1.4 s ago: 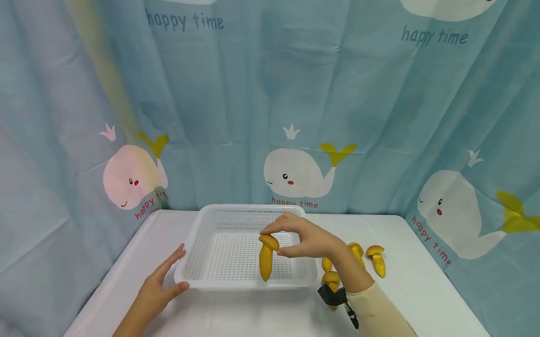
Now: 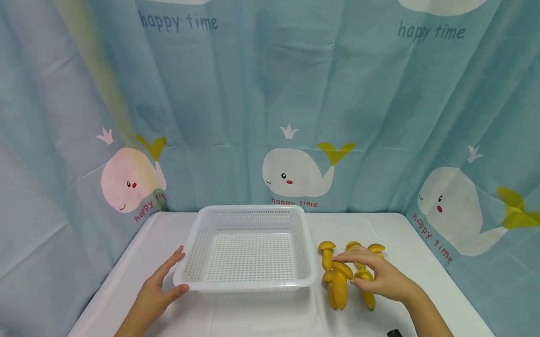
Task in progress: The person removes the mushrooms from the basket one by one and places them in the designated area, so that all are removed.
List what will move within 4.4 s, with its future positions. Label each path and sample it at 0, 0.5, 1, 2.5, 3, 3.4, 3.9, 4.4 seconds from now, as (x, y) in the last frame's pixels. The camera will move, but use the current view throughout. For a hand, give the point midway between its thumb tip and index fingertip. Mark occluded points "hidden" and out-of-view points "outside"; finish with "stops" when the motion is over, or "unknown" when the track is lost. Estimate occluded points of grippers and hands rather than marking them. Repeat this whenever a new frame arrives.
yellow mushroom: (340, 285) (365, 284) (379, 285) (390, 289) (392, 289) (395, 289) stops
right hand: (339, 272) (362, 272) (376, 274) (385, 279) (387, 279) (389, 278) (389, 275) (394, 270)

